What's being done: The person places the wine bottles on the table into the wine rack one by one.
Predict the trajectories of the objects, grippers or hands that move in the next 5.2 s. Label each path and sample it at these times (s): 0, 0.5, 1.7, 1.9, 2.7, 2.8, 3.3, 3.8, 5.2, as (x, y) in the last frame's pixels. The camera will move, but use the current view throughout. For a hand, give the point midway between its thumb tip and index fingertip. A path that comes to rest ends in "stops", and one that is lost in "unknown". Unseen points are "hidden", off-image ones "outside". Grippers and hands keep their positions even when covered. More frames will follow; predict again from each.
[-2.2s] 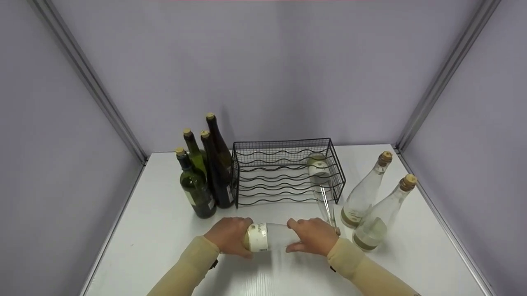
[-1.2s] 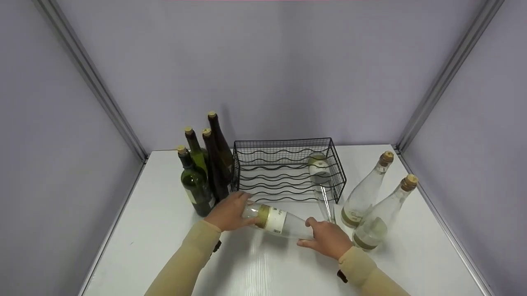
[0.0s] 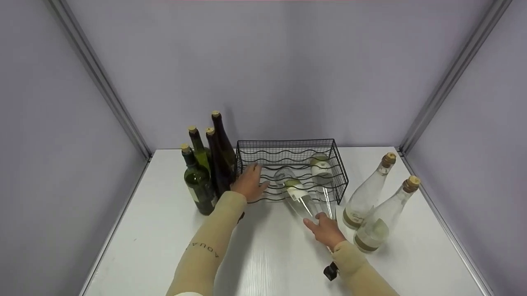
clear glass wine bottle: (304, 202) (308, 193) (303, 190) stops
right hand: (308, 219) (304, 208) (298, 202) (299, 206) (300, 214) (300, 214) (300, 212) (302, 211) (307, 211)

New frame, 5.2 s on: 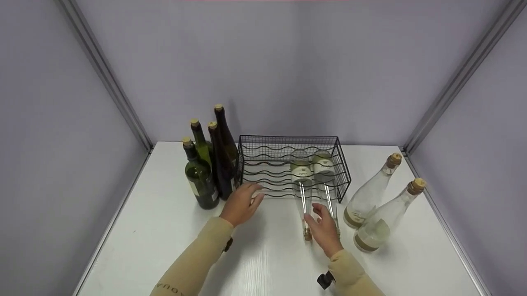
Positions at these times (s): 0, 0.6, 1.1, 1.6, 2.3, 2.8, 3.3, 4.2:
green wine bottle with blue neck label: (200, 178) (200, 178) (200, 178) (201, 180) (226, 196) (266, 229) (281, 224) (279, 187)
left hand: (262, 190) (205, 197) (196, 178) (203, 180) (228, 201) (261, 226) (268, 199) unknown
right hand: (307, 209) (312, 205) (310, 203) (308, 203) (309, 201) (289, 227) (294, 238) (279, 203)

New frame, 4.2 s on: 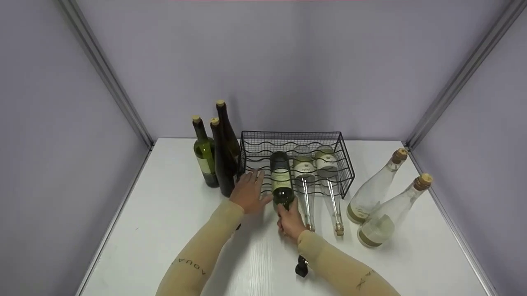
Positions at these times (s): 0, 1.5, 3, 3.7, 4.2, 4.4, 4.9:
green wine bottle with cream label: (206, 155) (206, 155) (207, 209) (250, 220) (265, 217) (266, 216) (281, 215)
right hand: (282, 199) (296, 206) (300, 206) (293, 211) (285, 226) (285, 226) (298, 230)

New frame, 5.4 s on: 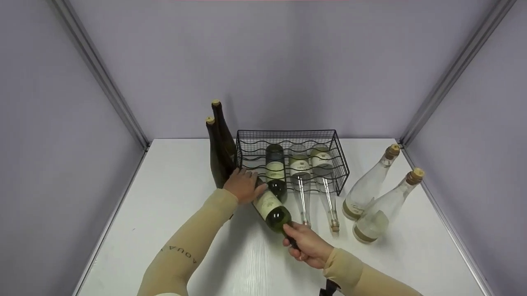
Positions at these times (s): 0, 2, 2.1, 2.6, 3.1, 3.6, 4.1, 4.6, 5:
green wine bottle with cream label: (271, 208) (251, 175) stops
clear glass wine bottle: (385, 210) (385, 210) (385, 210) (385, 210) (385, 210) (385, 210) (379, 211) (338, 207) (295, 199)
left hand: (260, 178) (262, 183) (261, 183) (248, 193) (232, 198) (225, 204) (232, 202) (253, 187) (282, 193)
right hand: (280, 226) (245, 202) (249, 203) (350, 180) (413, 169) (382, 190) (371, 202) (325, 203) (284, 203)

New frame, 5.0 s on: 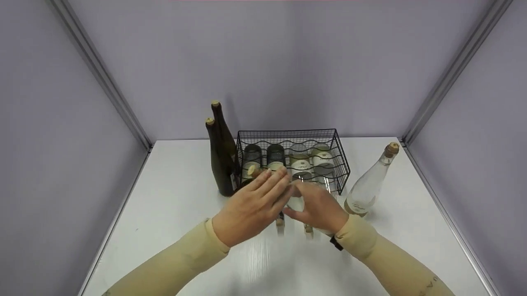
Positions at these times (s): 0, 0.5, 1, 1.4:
clear glass wine bottle: (295, 197) (289, 202) (273, 180) hidden
left hand: (281, 192) (262, 206) (250, 197) unknown
right hand: (284, 202) (270, 208) (295, 170) unknown

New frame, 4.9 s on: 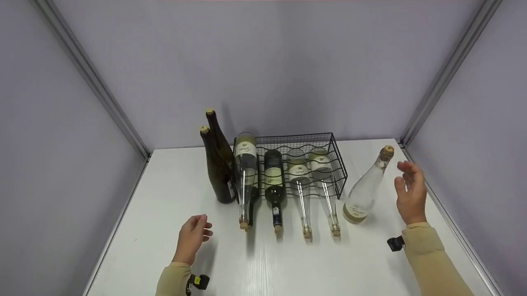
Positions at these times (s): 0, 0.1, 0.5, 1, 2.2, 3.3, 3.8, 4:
clear glass wine bottle: (366, 188) (366, 188) (366, 188) (366, 189) (342, 176) (302, 210) (308, 189) hidden
left hand: (206, 216) (206, 216) (209, 217) (210, 217) (226, 196) (275, 218) (282, 216) unknown
right hand: (400, 169) (395, 176) (367, 193) (357, 199) (354, 192) (326, 208) (334, 171) unknown

